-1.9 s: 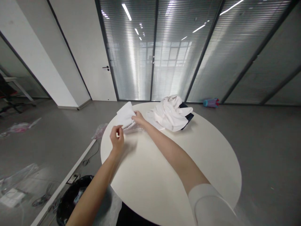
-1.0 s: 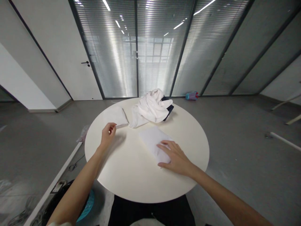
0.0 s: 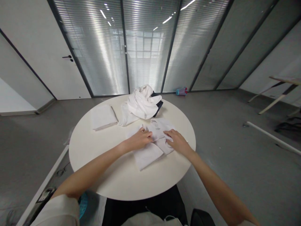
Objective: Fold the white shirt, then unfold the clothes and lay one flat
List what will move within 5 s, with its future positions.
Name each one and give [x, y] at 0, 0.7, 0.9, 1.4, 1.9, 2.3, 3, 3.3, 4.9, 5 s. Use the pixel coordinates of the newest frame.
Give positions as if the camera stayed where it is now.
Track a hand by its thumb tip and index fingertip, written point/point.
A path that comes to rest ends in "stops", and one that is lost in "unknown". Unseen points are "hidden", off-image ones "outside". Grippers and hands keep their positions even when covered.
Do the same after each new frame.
white shirt: [151, 143] [139, 151] [139, 152] [141, 144] [146, 148] [146, 151] [162, 132] [150, 144] [142, 96] [142, 95]
left hand: [145, 140]/[151, 143] [105, 156]/[110, 148] [122, 143]/[125, 143] [130, 156]/[132, 149] [136, 144]/[133, 133] [134, 136]/[138, 136] [145, 157]/[140, 128] [153, 152]/[133, 116] [123, 129]/[125, 129] [121, 129]/[125, 129]
right hand: [167, 139]/[163, 133] [168, 138]/[164, 136] [150, 127]/[150, 124] [145, 139]/[146, 138] [155, 145]/[149, 133] [151, 136]/[151, 136] [183, 100]/[183, 102] [150, 113]/[150, 112] [135, 99]/[141, 85] [134, 95]/[140, 78]

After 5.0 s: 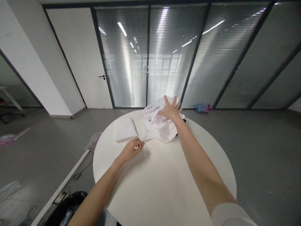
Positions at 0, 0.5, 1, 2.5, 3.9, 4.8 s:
white shirt: [125, 129] [124, 129] [123, 130] [171, 182] [162, 174] [160, 189]
left hand: [143, 145]/[146, 146] [143, 152]/[145, 156] [145, 149]/[146, 153] [160, 188]/[174, 186] [154, 182]/[158, 174] outside
right hand: [158, 112]/[165, 97] [129, 132]/[133, 130] [128, 133]/[128, 125] [201, 180]/[199, 169] [174, 160]/[167, 145] [169, 178]/[158, 159]

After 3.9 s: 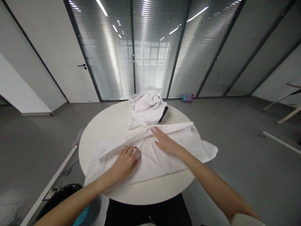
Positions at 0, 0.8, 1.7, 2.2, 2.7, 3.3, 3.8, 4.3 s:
white shirt: [146, 154] [142, 165] [174, 144] [159, 163] [152, 167] [139, 153] [143, 120] [145, 106]
left hand: [139, 161]/[142, 154] [135, 204]/[142, 199] [143, 160]/[145, 148] [133, 138]/[141, 137] [158, 175]/[147, 132] [146, 136]/[136, 123] [146, 98]/[154, 101] [132, 91]/[131, 91]
right hand: [156, 142]/[150, 130] [153, 157]/[143, 143] unknown

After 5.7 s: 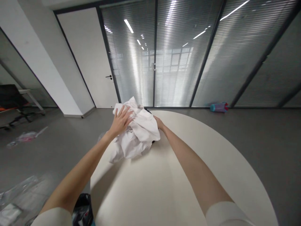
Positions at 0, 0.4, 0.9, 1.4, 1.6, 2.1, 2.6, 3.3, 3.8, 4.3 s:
white shirt: [136, 121] [140, 119] [143, 115] stops
pile of white and dark clothes: [135, 137] [138, 135] [141, 133] stops
left hand: [133, 121]/[132, 113] [149, 125]/[143, 114] [154, 124]/[152, 118] [153, 166]/[146, 171] [154, 167]/[147, 171] [160, 191]/[166, 164] [160, 197]/[168, 171] unknown
right hand: [151, 118]/[150, 116] [179, 135]/[176, 136] [183, 147]/[183, 151] [182, 151]/[189, 158] [183, 152]/[189, 158] [182, 197]/[172, 168] [182, 204]/[172, 173] [182, 204]/[172, 172] [182, 204]/[172, 173] [157, 130]/[157, 124]

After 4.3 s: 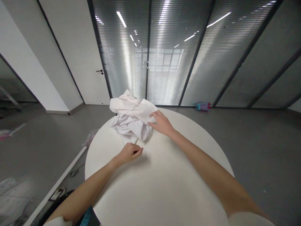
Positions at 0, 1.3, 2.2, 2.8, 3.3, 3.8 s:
white shirt: [135, 109] [198, 154] [189, 159] [182, 148] [168, 159] [178, 159]
pile of white and dark clothes: [132, 125] [134, 122] [137, 118] stops
left hand: [143, 149]/[134, 154] [145, 125]/[139, 116] [156, 133]/[155, 126] [151, 136]/[148, 130] [141, 135]/[137, 140] [137, 138]/[134, 137]
right hand: [149, 123]/[149, 118] [210, 132]/[204, 134] [195, 142]/[189, 138] [246, 155]/[235, 147] [214, 164]/[213, 158] [256, 155]/[259, 152]

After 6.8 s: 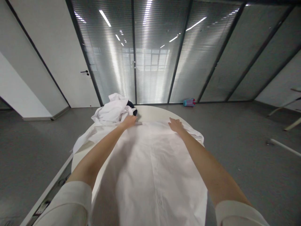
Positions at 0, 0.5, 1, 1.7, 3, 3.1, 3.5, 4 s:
white shirt: [151, 166] [151, 158] [152, 163] [153, 162] [150, 173] [150, 173] [149, 172] [148, 172]
left hand: [135, 120]/[137, 119] [136, 118]/[137, 118] [147, 130]/[147, 126] [144, 131]/[145, 128] [113, 160]/[117, 152] [107, 153]/[110, 146] [92, 130]/[86, 136] [67, 168]/[68, 166]
right hand: [169, 122]/[169, 119] [175, 114]/[175, 113] [163, 125]/[163, 120] [172, 124]/[172, 122] [175, 165]/[172, 157] [171, 161]/[169, 153] [165, 158]/[163, 151] [165, 158]/[163, 151]

